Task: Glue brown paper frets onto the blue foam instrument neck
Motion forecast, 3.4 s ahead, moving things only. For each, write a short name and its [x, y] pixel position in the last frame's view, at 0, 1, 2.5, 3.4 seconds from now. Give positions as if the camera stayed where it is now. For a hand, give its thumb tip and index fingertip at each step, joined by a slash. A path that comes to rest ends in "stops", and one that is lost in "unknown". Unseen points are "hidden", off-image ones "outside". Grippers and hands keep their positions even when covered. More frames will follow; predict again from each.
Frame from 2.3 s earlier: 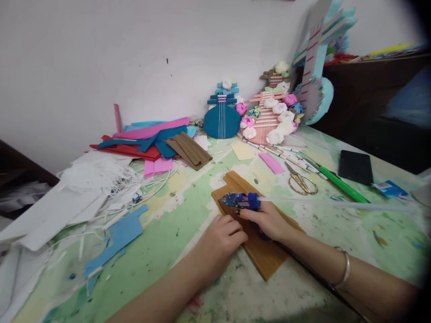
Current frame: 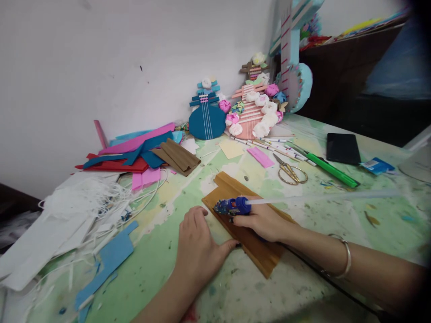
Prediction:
blue hot glue gun: [236, 207] [243, 212] [280, 254] [322, 308]
brown crepe paper sheet: [251, 235] [252, 239] [248, 216] [250, 219]
left hand: [233, 238]/[211, 213] [236, 239]/[216, 207] [229, 232]/[214, 207] [241, 244]/[216, 206]
right hand: [235, 219]/[239, 219] [242, 225]/[243, 225] [281, 270]/[292, 272] outside

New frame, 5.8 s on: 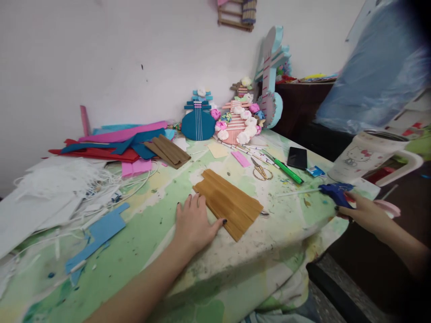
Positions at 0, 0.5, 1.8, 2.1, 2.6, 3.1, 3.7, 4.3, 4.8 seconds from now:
brown crepe paper sheet: [228, 202] [228, 202] [219, 193] [214, 197] stops
left hand: [223, 218]/[206, 199] [225, 221]/[219, 216] [194, 183]/[194, 180] [189, 182]/[190, 179] [184, 181]/[187, 179] [186, 182]/[189, 180] stops
right hand: [337, 202]/[340, 198] [328, 193]/[338, 184] [209, 173]/[205, 171] [208, 174]/[204, 173] [208, 174]/[203, 173] [210, 173]/[205, 171] [210, 173]/[205, 172] [209, 175]/[203, 175] [209, 176]/[203, 176]

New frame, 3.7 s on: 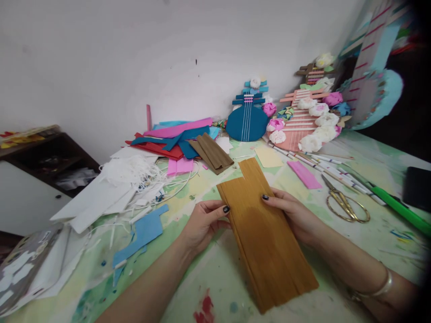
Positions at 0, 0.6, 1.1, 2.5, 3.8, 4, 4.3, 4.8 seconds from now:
brown crepe paper sheet: [263, 233] [264, 238] [265, 240] [262, 230] [264, 222] [263, 223] [259, 219] [245, 188]
left hand: [231, 209]/[234, 206] [230, 210]/[234, 205] [228, 209]/[233, 206] [252, 238]/[251, 219] [244, 227]/[245, 214] [244, 227]/[244, 213] [241, 223]/[239, 210] [244, 229]/[243, 212]
right hand: [262, 199]/[254, 192] [262, 203]/[252, 198] [262, 204]/[251, 198] [262, 197]/[261, 192] [267, 193]/[264, 187] [266, 194]/[265, 187] [266, 194]/[263, 192] [262, 203]/[257, 193]

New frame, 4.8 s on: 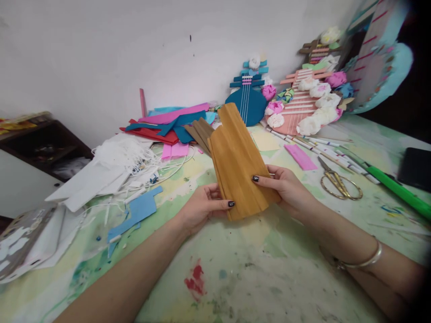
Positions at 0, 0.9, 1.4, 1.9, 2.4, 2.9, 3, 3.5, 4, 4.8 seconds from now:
brown crepe paper sheet: [238, 165] [237, 162] [206, 154] [199, 162] [186, 159] [191, 161] [193, 162] stops
gold-handled scissors: [335, 179] [335, 179] [338, 179] [313, 162] [255, 205] [253, 204] [254, 204] [253, 204] stops
left hand: [235, 203]/[236, 190] [229, 192]/[228, 190] [221, 182]/[220, 178] [214, 174]/[209, 169] [207, 170]/[204, 170] [210, 172]/[210, 170] [212, 173]/[211, 171] [213, 174]/[214, 173] stops
right hand: [254, 178]/[250, 171] [255, 171]/[255, 172] [335, 177]/[342, 170] [307, 162]/[312, 163] [242, 216]/[252, 215] [244, 215]/[248, 216] [243, 214]/[249, 215] [243, 214]/[247, 216] [242, 214]/[246, 218] [242, 214]/[244, 216]

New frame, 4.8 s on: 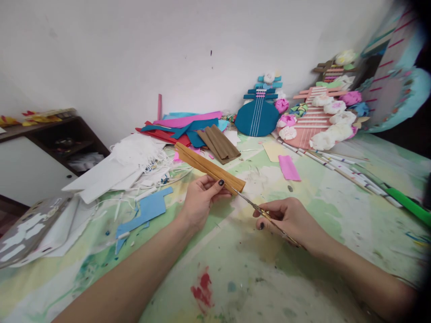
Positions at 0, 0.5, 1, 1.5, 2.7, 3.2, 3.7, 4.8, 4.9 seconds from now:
brown crepe paper sheet: [209, 168] [212, 169] [214, 169] [214, 169] [216, 169] [216, 169] [218, 169] [221, 172] [221, 172]
left hand: [227, 182]/[226, 181] [228, 182]/[226, 182] [229, 182]/[226, 182] [225, 179]/[223, 179] [232, 184]/[229, 180] [233, 187]/[230, 181] [234, 189]/[231, 185] [239, 192]/[238, 191] [239, 193]/[238, 191]
right hand: [254, 224]/[254, 227] [256, 227]/[255, 230] [263, 229]/[251, 228] [267, 224]/[254, 226] [257, 229]/[254, 232] [257, 228]/[252, 233] [255, 227]/[253, 233] [257, 227]/[261, 234] [258, 227]/[260, 235]

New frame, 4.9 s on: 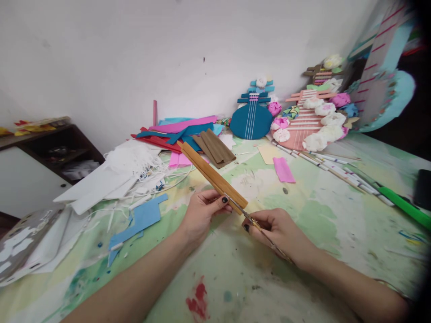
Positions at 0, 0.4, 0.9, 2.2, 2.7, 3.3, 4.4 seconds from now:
brown crepe paper sheet: [214, 178] [214, 176] [215, 174] [218, 172] [218, 172] [222, 173] [221, 177]
left hand: [233, 198]/[232, 196] [234, 200]/[234, 198] [239, 204]/[239, 202] [239, 205]/[235, 190] [233, 198]/[234, 186] [239, 204]/[236, 188] [237, 202]/[236, 193]
right hand: [253, 232]/[255, 240] [254, 233]/[255, 238] [254, 232]/[257, 237] [250, 234]/[246, 236] [248, 231]/[253, 235] [250, 232]/[244, 215] [249, 223]/[239, 211]

